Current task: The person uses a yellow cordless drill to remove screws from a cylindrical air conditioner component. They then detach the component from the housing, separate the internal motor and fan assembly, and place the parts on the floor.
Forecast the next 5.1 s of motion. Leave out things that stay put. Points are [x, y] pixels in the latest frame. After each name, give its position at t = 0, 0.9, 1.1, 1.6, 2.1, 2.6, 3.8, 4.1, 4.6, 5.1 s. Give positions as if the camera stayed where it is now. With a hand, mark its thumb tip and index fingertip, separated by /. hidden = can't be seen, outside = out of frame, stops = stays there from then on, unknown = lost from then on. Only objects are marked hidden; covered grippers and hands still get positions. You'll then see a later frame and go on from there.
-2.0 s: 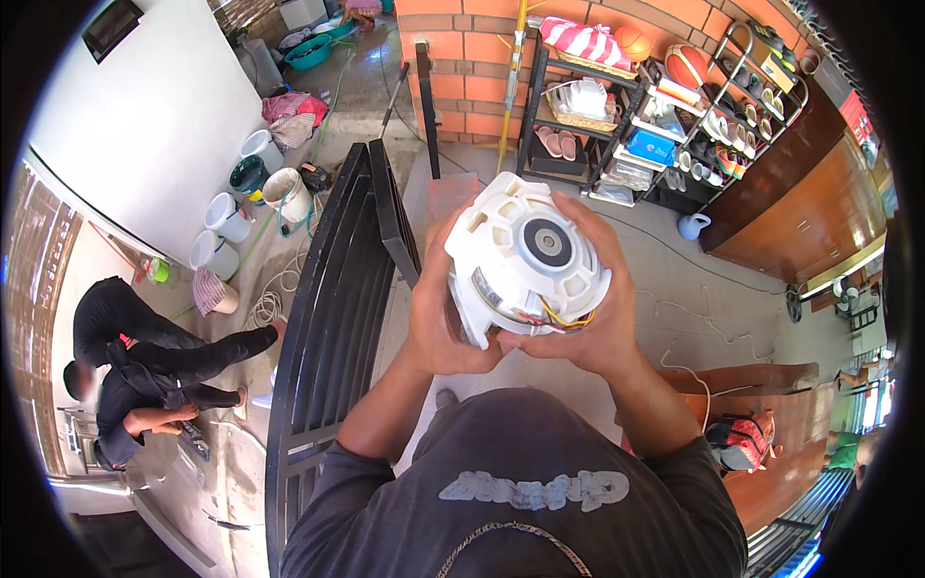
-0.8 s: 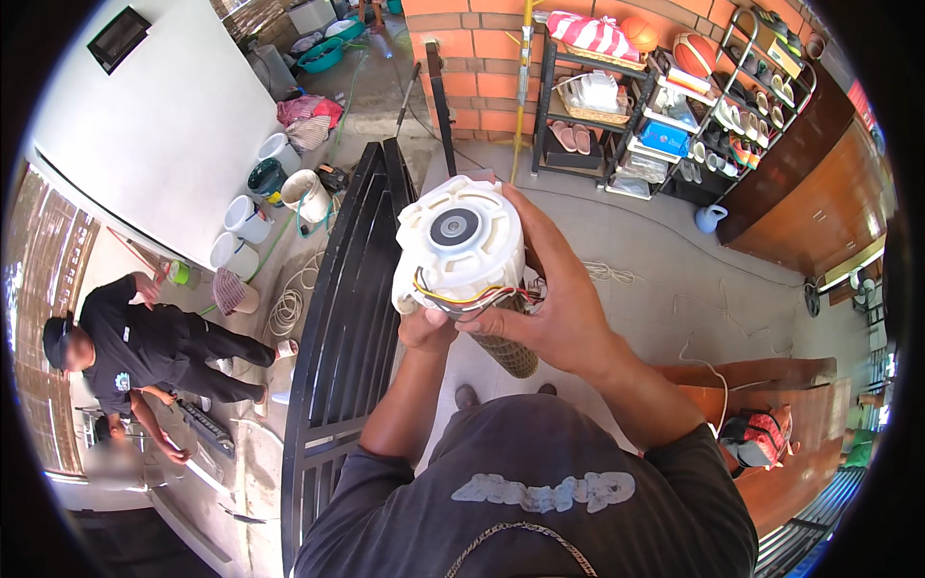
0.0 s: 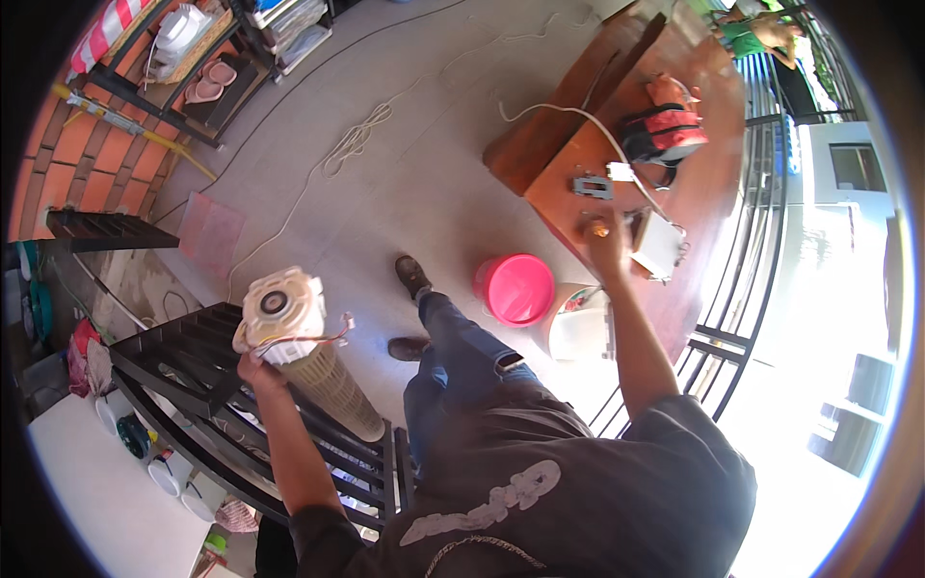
yellow cordless drill: [598, 228] [650, 231] [496, 228] [416, 225] stops
long cylindrical blower fan: [335, 393] [337, 303] [341, 291] [355, 291] [358, 293] [359, 292] [359, 278] [354, 286] [351, 290] [344, 287]
white plastic motor housing: [289, 332] [344, 242] [351, 244] [366, 253] [369, 250] [370, 249] [378, 251] [380, 252] [372, 255] [363, 253]
round white slotted motor cover: [280, 303] [343, 232] [352, 236] [370, 248] [372, 244] [374, 244] hidden hidden hidden [364, 244]
left hand: [251, 350]/[254, 314] [327, 243]/[339, 244] [338, 245]/[347, 246] [360, 254]/[360, 250] [365, 252]/[362, 250] [368, 248]/[357, 241] [384, 241]/[383, 236] [378, 252]/[381, 245] [366, 253]/[375, 248] [353, 249]/[359, 241]
right hand: [584, 232]/[594, 215] [621, 249]/[632, 237] [492, 247]/[499, 225] [433, 233]/[426, 215] [395, 243]/[390, 234] [381, 260]/[383, 245] [383, 260]/[383, 247] [386, 261]/[389, 251] [380, 249]/[372, 246] [369, 250]/[366, 240]

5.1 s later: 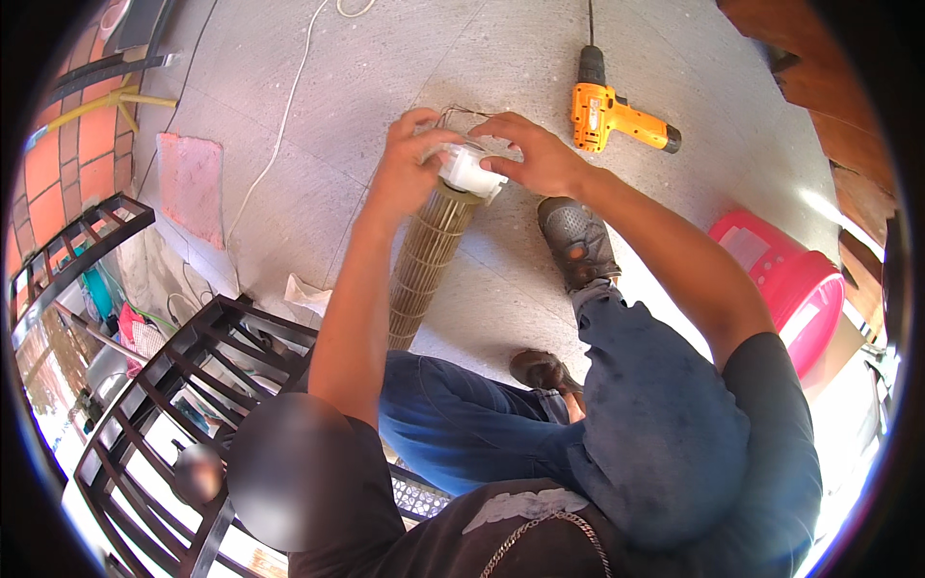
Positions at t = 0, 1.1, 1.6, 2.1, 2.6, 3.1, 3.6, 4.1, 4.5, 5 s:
long cylindrical blower fan: [423, 260] [423, 268] [436, 259] [428, 234] [431, 241] [376, 292] [381, 287] [376, 297] [386, 285] [377, 298]
round white slotted motor cover: [471, 149] hidden [473, 153] [478, 150] [482, 163] [479, 161] [466, 149] [477, 153] [478, 153] [507, 115]
left hand: [444, 161]/[457, 141] [470, 193]/[466, 163] [494, 186]/[445, 133] [468, 165]/[448, 133] [451, 143]/[449, 152] [506, 184]/[448, 141] [491, 169]/[445, 149] [500, 196]/[445, 142] [505, 187]/[449, 136] [497, 204]/[453, 147]
right hand: [485, 166]/[475, 138] [477, 183]/[483, 166] [475, 163]/[492, 151] [501, 164]/[487, 140] [500, 157]/[482, 149] [480, 151]/[476, 151] [479, 155]/[479, 150] [501, 164]/[499, 161] [503, 173]/[500, 171] [530, 116]/[530, 114]

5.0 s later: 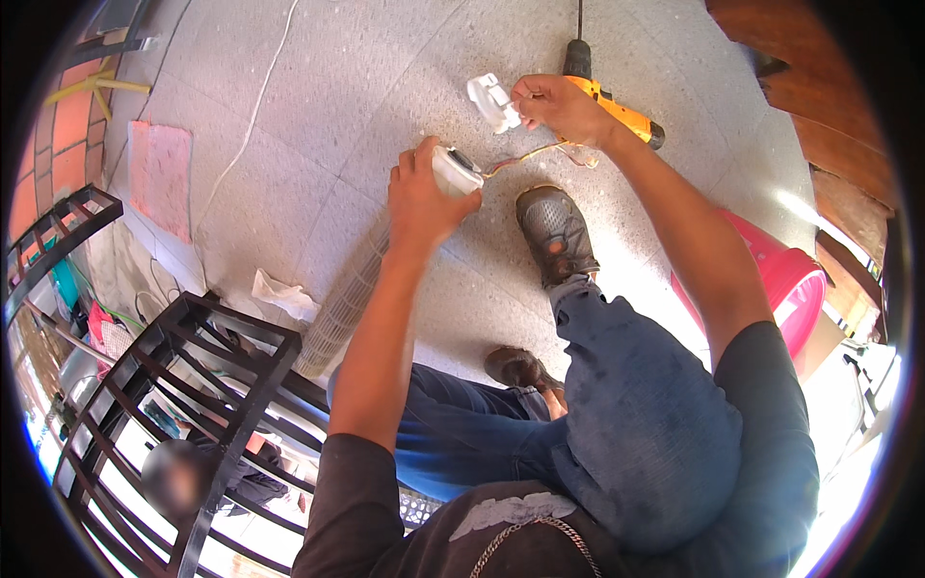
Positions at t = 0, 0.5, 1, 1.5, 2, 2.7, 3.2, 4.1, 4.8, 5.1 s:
long cylindrical blower fan: [348, 293] [393, 255] [380, 236] [317, 297] [383, 247] [381, 248] [386, 240] [361, 291] [399, 248] [406, 251]
white plastic motor housing: [454, 172] [438, 177] [424, 157] [418, 157] [408, 150] [408, 154] [408, 152] [450, 164] [437, 149] [438, 148]
round white motor with wires: [462, 160] [454, 159] [437, 142] hidden hidden [415, 140] [418, 137] [448, 143] hidden hidden
left hand: [475, 196]/[430, 136] [430, 190]/[400, 151] [394, 145]/[392, 137] [426, 198]/[397, 139] [403, 181]/[398, 142] [378, 166]/[385, 149] [379, 143]/[386, 152] [457, 193]/[409, 123] [392, 150]/[403, 131] [405, 160]/[407, 144]
right hand: [512, 107]/[513, 105] [506, 136]/[499, 120] [486, 167]/[477, 140] [438, 188]/[416, 125] [428, 185]/[414, 141] [466, 101]/[480, 87] [423, 181]/[420, 139] [481, 167]/[471, 148] [440, 126]/[450, 120] [438, 125]/[449, 121]

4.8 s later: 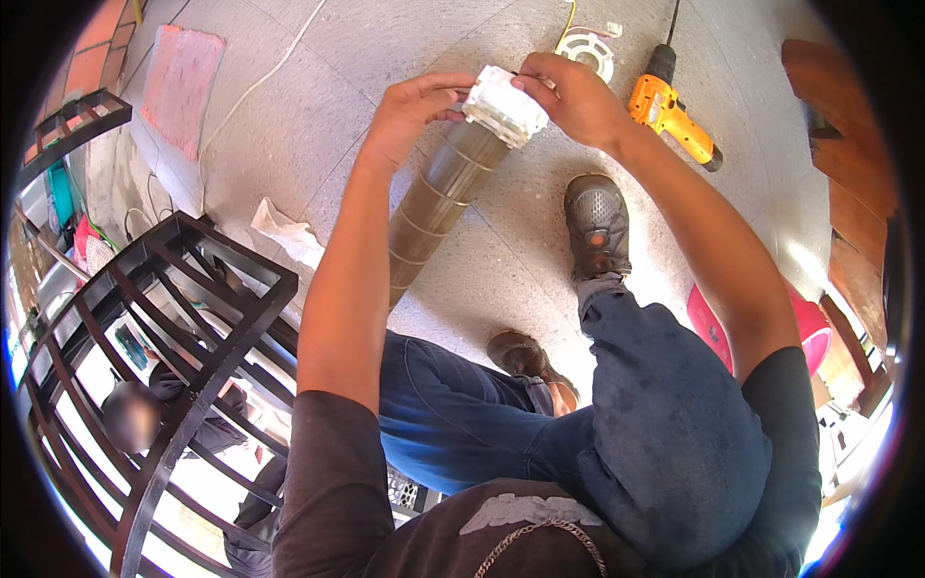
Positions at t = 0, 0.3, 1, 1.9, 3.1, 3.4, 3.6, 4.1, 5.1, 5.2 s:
long cylindrical blower fan: [437, 202] [442, 207] [450, 194] [454, 242] [497, 247] [497, 264] [478, 270] [431, 286] [408, 251] [407, 251]
white plastic motor housing: [504, 107] [505, 107] [499, 107] [533, 133] [565, 161] [552, 166] [517, 171] [485, 195] [530, 107] [531, 106]
round white motor with wires: hidden hidden hidden [539, 106] [574, 145] [554, 141] [527, 142] [488, 149] hidden hidden
left hand: [456, 95]/[471, 80] [466, 110]/[471, 94] [469, 103]/[465, 86] [498, 148]/[515, 121] [547, 136]/[523, 96] [550, 191]/[515, 152] [534, 199]/[516, 137] [485, 235]/[476, 129] [555, 150]/[498, 100] [553, 152]/[494, 99]
right hand: [516, 84]/[524, 82] [515, 83]/[523, 83] [494, 73]/[508, 80] [561, 135]/[558, 124] [584, 199]/[591, 155] [577, 210]/[586, 158] [572, 240]/[573, 168] [528, 267]/[484, 117] [540, 128]/[532, 87] [548, 124]/[539, 87]

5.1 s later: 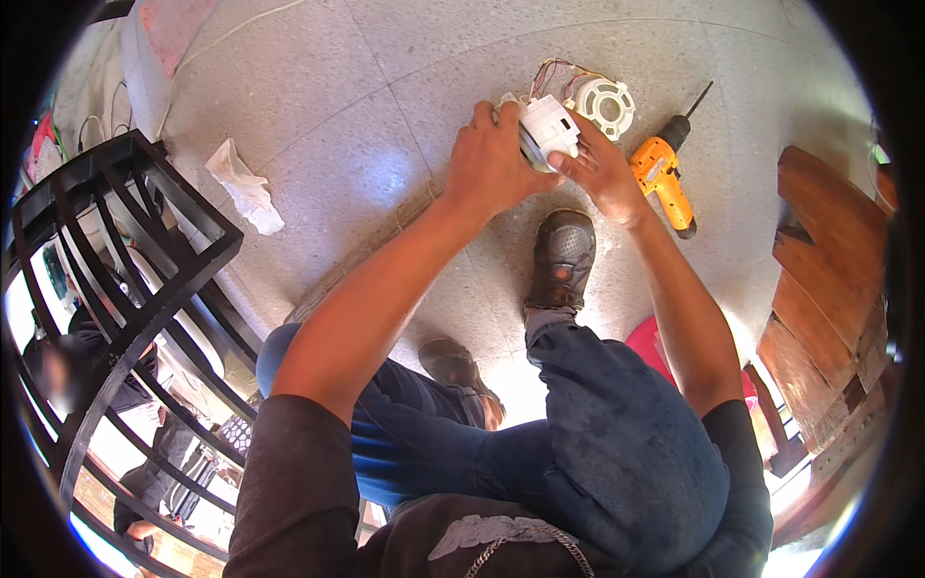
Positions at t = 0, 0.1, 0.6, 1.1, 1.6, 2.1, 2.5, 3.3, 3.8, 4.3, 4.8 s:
yellow cordless drill: [659, 168] [659, 168] [654, 164] [794, 252] [688, 277] [678, 259] [654, 206] [658, 194] [661, 201] [646, 199] [652, 192]
long cylindrical blower fan: [373, 238] [371, 238] [423, 223] [439, 235] [469, 193] [495, 172] stops
left hand: [552, 179]/[513, 112] [550, 180]/[509, 109] [481, 189]/[461, 155] [492, 220]/[470, 142] [490, 219]/[477, 145] [490, 217]/[478, 143] [492, 217]/[483, 141] [494, 216]/[483, 140] stops
right hand: [550, 155]/[551, 112] [557, 153]/[556, 113] [658, 194]/[678, 159] [753, 252]/[753, 215] [654, 304]/[666, 270] [658, 284]/[668, 246] [637, 238]/[642, 203] [639, 230]/[642, 195] [637, 242]/[648, 202] [633, 239]/[637, 205] [629, 234]/[636, 192]

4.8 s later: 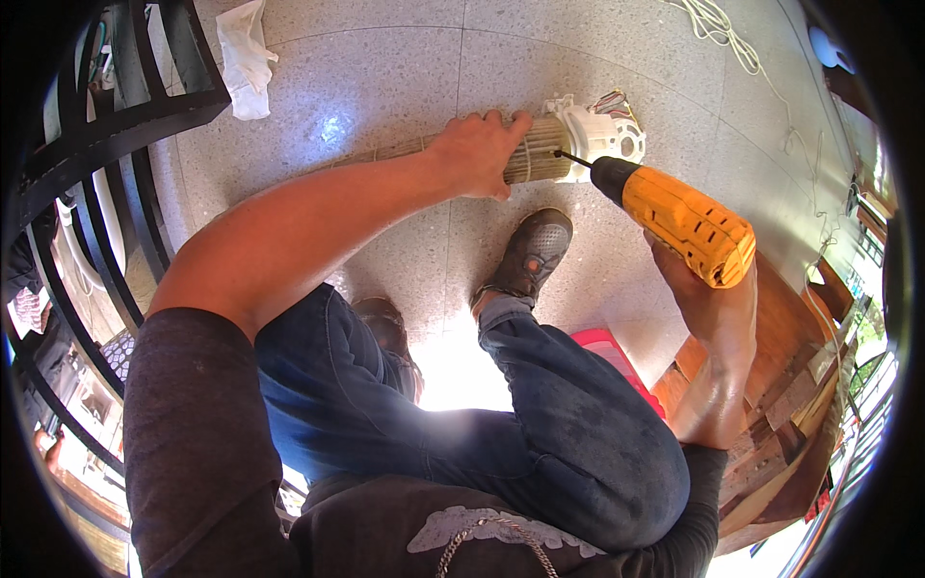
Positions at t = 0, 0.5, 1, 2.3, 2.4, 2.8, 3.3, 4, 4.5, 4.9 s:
yellow cordless drill: [681, 221] [727, 276] [620, 229] [633, 238] stops
long cylindrical blower fan: [523, 153] [547, 146] [486, 148] [307, 184] [325, 174] [382, 144] [494, 203] stops
white plastic motor housing: [581, 134] [584, 140] [584, 148] [567, 147] [562, 148] [548, 153] [544, 135] [576, 111] [616, 127] [640, 154]
round white motor with wires: hidden hidden hidden hidden hidden [575, 153] [619, 129] [607, 110] [667, 110] [667, 110]
left hand: [500, 196]/[518, 122] [510, 196]/[519, 116] [567, 187]/[576, 101] [561, 185]/[566, 112] [562, 195]/[568, 126] [540, 192]/[541, 110] [543, 174]/[534, 91] [556, 167]/[578, 56] [579, 198]/[639, 73] [602, 209]/[707, 104]
right hand: [654, 245]/[668, 216] [692, 279]/[703, 267] [622, 251]/[644, 229] [577, 188]/[558, 119] [571, 187]/[559, 123] [570, 194]/[555, 118] [610, 165]/[617, 102] [587, 135]/[607, 80] [650, 172]/[637, 127] [647, 181]/[659, 138]

